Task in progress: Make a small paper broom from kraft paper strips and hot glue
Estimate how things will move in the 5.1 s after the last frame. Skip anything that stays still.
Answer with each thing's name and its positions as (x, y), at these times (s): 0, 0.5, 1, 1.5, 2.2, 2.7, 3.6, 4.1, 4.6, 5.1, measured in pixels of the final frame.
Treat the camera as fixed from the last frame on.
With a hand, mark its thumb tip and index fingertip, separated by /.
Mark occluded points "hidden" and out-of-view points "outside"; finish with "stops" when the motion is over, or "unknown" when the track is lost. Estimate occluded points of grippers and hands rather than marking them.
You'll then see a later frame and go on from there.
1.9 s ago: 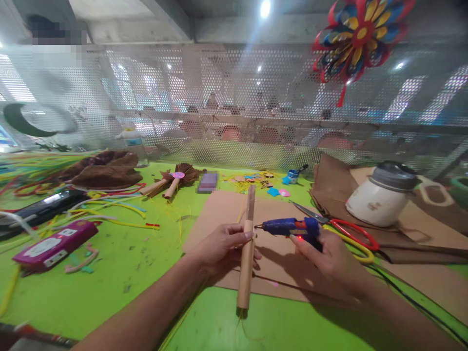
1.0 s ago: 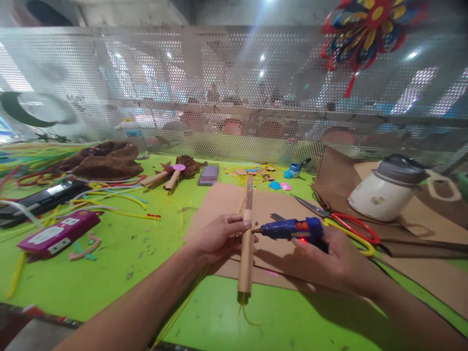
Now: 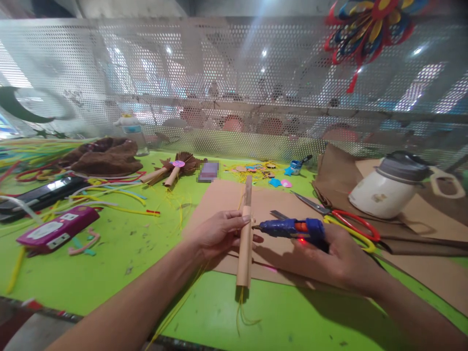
right hand: (295, 244)/(278, 229) (296, 247)/(277, 229) (293, 246)/(275, 224) (294, 247)/(275, 228) (296, 246)/(280, 221) (300, 259)/(282, 237) (298, 248)/(277, 230) (298, 244)/(280, 222) (298, 246)/(280, 229) (296, 231)/(287, 226)

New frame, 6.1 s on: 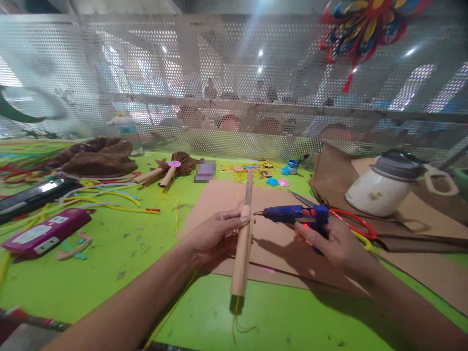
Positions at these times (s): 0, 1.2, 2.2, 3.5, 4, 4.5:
rolled kraft paper broom: (244, 239) (245, 237) (244, 217) stops
blue hot glue gun: (300, 214) (307, 201) (298, 209) stops
left hand: (251, 222)/(253, 220) (251, 221)/(254, 220) (247, 212)/(251, 205) (248, 213)/(243, 203) (248, 214)/(244, 204) (245, 208)/(243, 202)
right hand: (297, 228)/(300, 235) (303, 210)/(304, 209) (249, 240)/(252, 245) (253, 245)/(254, 254) (253, 247)/(256, 258) (258, 247)/(256, 256)

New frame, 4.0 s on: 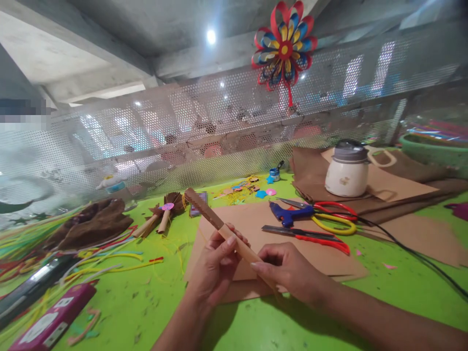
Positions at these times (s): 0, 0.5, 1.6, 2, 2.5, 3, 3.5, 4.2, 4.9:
left hand: (237, 237)/(234, 229) (233, 233)/(233, 226) (232, 237)/(240, 237) (232, 238)/(232, 229) (233, 237)/(233, 230) (233, 237)/(234, 229) (240, 236)/(240, 232) (243, 238)/(244, 240) (245, 239)/(243, 240)
right hand: (249, 264)/(257, 274) (252, 264)/(257, 273) (253, 274)/(258, 281) (253, 277)/(259, 283) (254, 274)/(253, 278) (259, 276)/(250, 268) (259, 272)/(248, 260) (260, 277)/(246, 253) (258, 279)/(246, 254)

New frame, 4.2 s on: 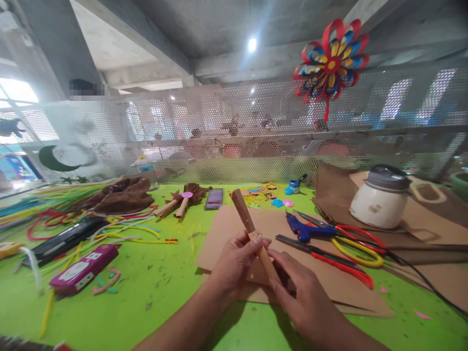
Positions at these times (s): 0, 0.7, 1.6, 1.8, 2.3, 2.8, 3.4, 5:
rolled kraft paper broom: (257, 242) (257, 243) (259, 243) (258, 243) (266, 236) (265, 236) (258, 241) (245, 244)
left hand: (264, 238)/(262, 240) (265, 238)/(261, 240) (264, 237)/(264, 237) (264, 239)/(262, 235) (276, 249)/(277, 243) (274, 244)/(275, 241) (266, 241)/(262, 236) (251, 235)/(248, 243)
right hand: (273, 280)/(262, 253) (270, 281)/(261, 254) (272, 280)/(262, 253) (273, 280)/(263, 254) (279, 268)/(270, 245) (279, 270)/(270, 243) (275, 262)/(269, 246) unknown

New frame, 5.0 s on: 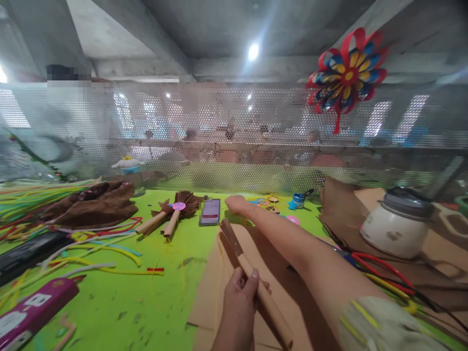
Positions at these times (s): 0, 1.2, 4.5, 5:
rolled kraft paper broom: (254, 281) (255, 276) (259, 284) (269, 290)
scissors with red and yellow handles: (361, 265) (361, 265) (356, 259) (331, 290)
thin silvery-white strip: hidden hidden (293, 224) (321, 321)
left hand: (263, 269)/(257, 278) (264, 271)/(261, 273) (265, 277)/(263, 274) (276, 283)/(274, 280)

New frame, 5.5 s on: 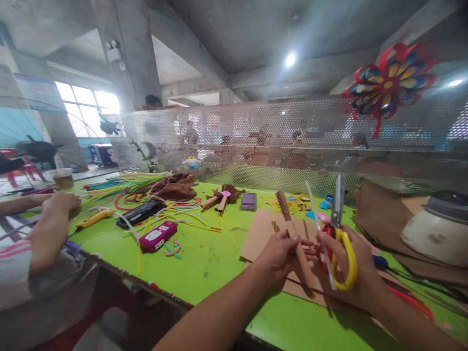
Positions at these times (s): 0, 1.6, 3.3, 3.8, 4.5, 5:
rolled kraft paper broom: (294, 239) (303, 234) (305, 237) (301, 238) (296, 240) (294, 242)
scissors with red and yellow handles: (337, 232) (410, 287) hidden (400, 287) (388, 250) (382, 232)
thin silvery-white strip: (320, 234) (308, 261) (306, 258) (305, 278) (305, 287) (305, 288)
right hand: (316, 233)/(324, 226) (403, 298)/(388, 301) unknown

